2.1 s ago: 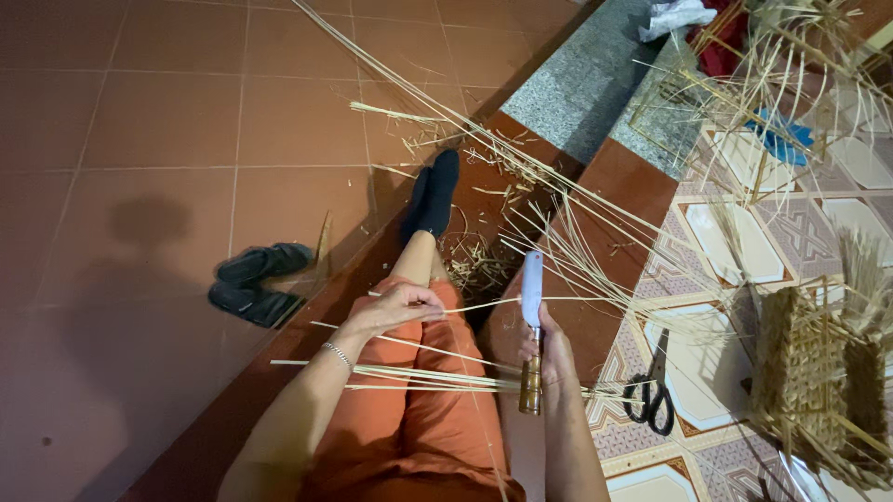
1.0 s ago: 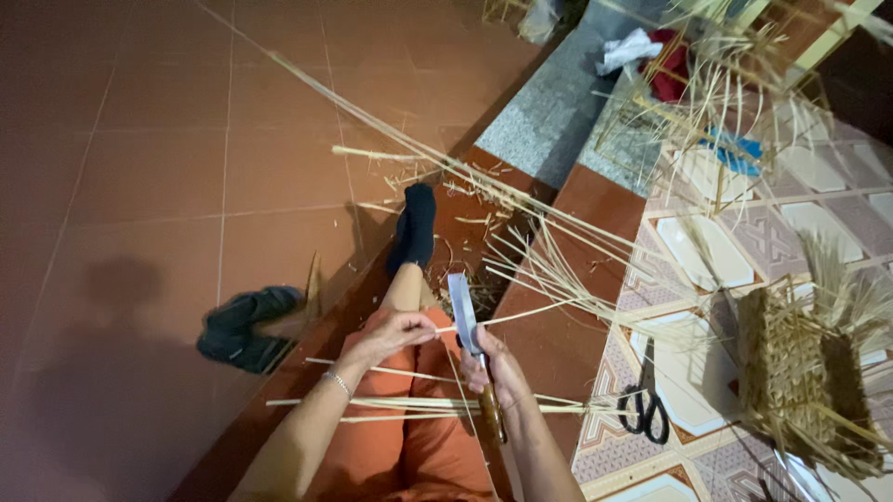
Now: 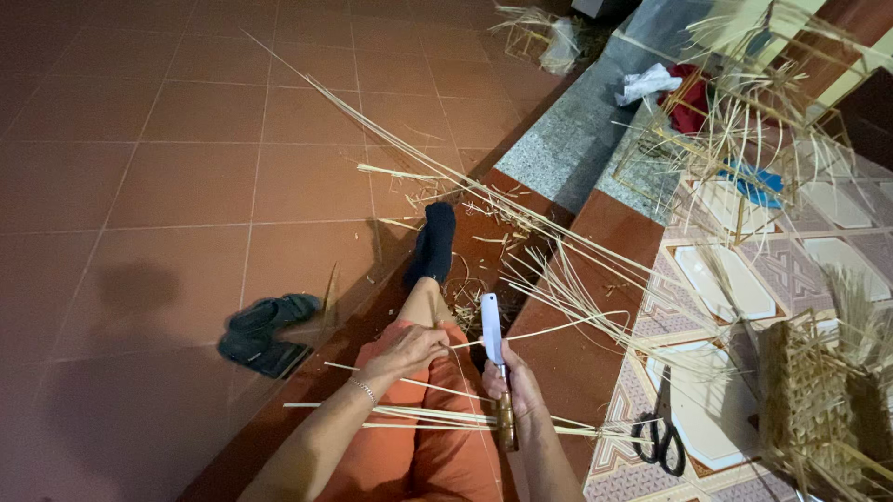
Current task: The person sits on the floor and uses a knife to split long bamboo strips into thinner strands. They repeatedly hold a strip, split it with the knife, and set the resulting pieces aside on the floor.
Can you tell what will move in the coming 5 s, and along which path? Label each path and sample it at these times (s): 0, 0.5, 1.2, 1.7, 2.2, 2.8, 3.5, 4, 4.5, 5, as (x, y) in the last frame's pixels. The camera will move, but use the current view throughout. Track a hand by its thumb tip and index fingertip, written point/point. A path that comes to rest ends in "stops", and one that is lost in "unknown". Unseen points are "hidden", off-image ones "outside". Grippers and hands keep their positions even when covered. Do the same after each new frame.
knife with wooden handle: (498, 368) (495, 360) (468, 373) (464, 388) (477, 408) (473, 401) (473, 395) (458, 398) (415, 406) (405, 393)
long thin bamboo strip: (516, 336) (511, 316) (507, 308) (529, 318) (545, 344) (549, 359) (542, 337) (516, 328) (508, 300) (487, 242)
left hand: (446, 352)/(439, 347) (435, 348)/(431, 344) (454, 346)/(451, 309) (459, 405)/(478, 356) (466, 414)/(466, 404) (450, 419)/(457, 408) (459, 413)/(465, 405) (454, 370)/(459, 353) (452, 339)/(454, 337) (459, 289)/(459, 304)
right hand: (507, 342)/(483, 345) (508, 334)/(485, 338) (469, 339)/(456, 348) (465, 353)/(448, 357) (466, 356)/(452, 368) (477, 374)/(464, 391) (470, 377)/(458, 394) (454, 370)/(443, 389) (411, 377)/(403, 396) (399, 361)/(391, 383)

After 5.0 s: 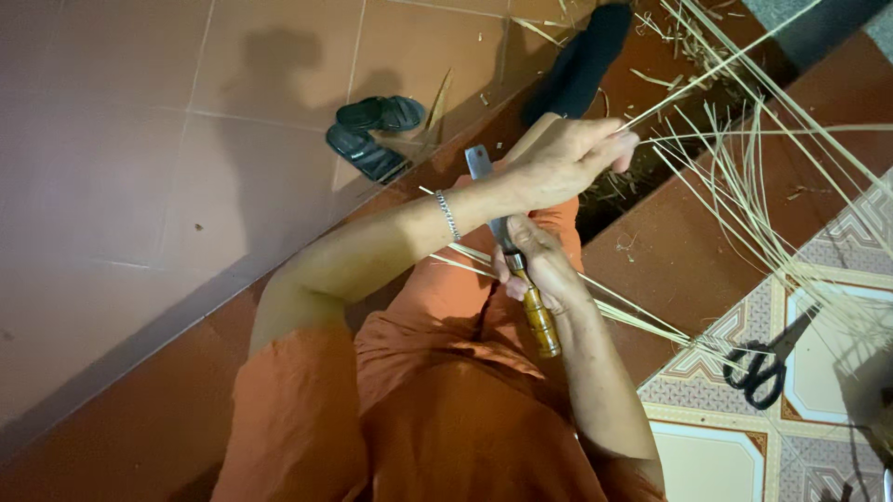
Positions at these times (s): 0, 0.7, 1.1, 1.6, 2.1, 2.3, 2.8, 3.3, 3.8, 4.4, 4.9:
knife with wooden handle: (512, 254) (491, 261) (590, 340) (647, 351) (609, 300) (592, 295) (611, 285) (625, 274) (650, 266) (575, 292) (581, 287)
long thin bamboo strip: (712, 72) (706, 4) (672, 159) (653, 275) (683, 233) (681, 226) (675, 221) (656, 216) (619, 212) (605, 244) (601, 232)
left hand: (630, 143)/(619, 165) outside (598, 213)/(603, 216) (586, 264)/(594, 257) (574, 250)/(570, 251) (558, 244)/(569, 240) (520, 239)/(522, 239) (447, 237)/(453, 235) (390, 228)/(399, 222) (539, 247)/(540, 240) (544, 247)/(551, 240)
right hand: (515, 216)/(498, 239) (485, 257)/(476, 237) (588, 340)/(567, 323) (656, 336)/(645, 315) (614, 280)/(609, 246) (594, 278)/(590, 243) (614, 269)/(611, 239) (629, 259)/(626, 225) (655, 250)/(655, 211) (570, 264)/(573, 238) (581, 266)/(576, 241)

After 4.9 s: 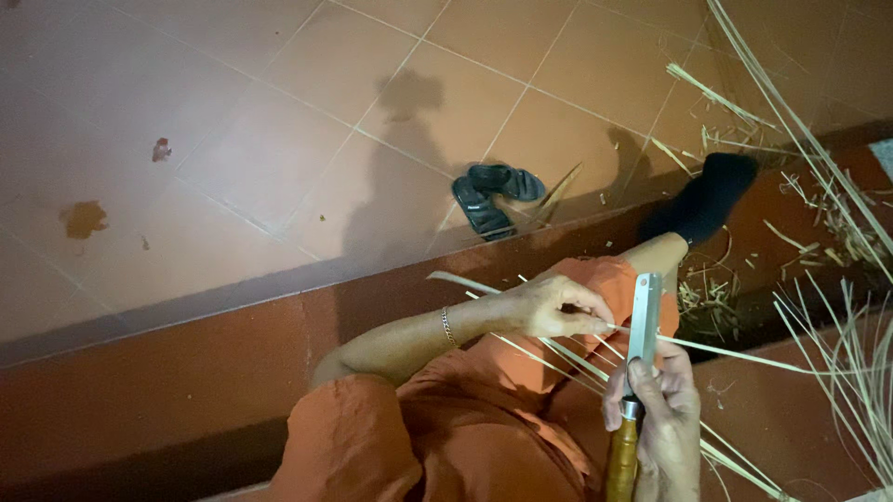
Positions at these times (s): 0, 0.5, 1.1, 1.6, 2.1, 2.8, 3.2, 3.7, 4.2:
knife with wooden handle: (633, 388) (632, 370) (709, 388) (681, 389) (696, 390) (735, 410) (692, 388) (647, 350) (660, 365)
long thin bamboo strip: (670, 339) (618, 314) (604, 314) (575, 287) (618, 304) (552, 73) (593, 117) (689, 284) (720, 327)
left hand: (605, 335)/(613, 330) (523, 301)/(530, 303) (482, 288)/(488, 289) (515, 277)/(520, 282) (513, 273)/(517, 276) (505, 118)/(509, 108) (541, 99)/(533, 92) (599, 249)/(608, 243) (618, 289)/(617, 271)
right hand: (639, 366)/(640, 339) (634, 351)/(646, 321) (721, 366)/(724, 337) (699, 366)/(682, 317) (712, 372)/(705, 320) (768, 389)/(766, 339) (717, 376)/(703, 316) (663, 336)/(655, 280) (672, 347)/(674, 316)

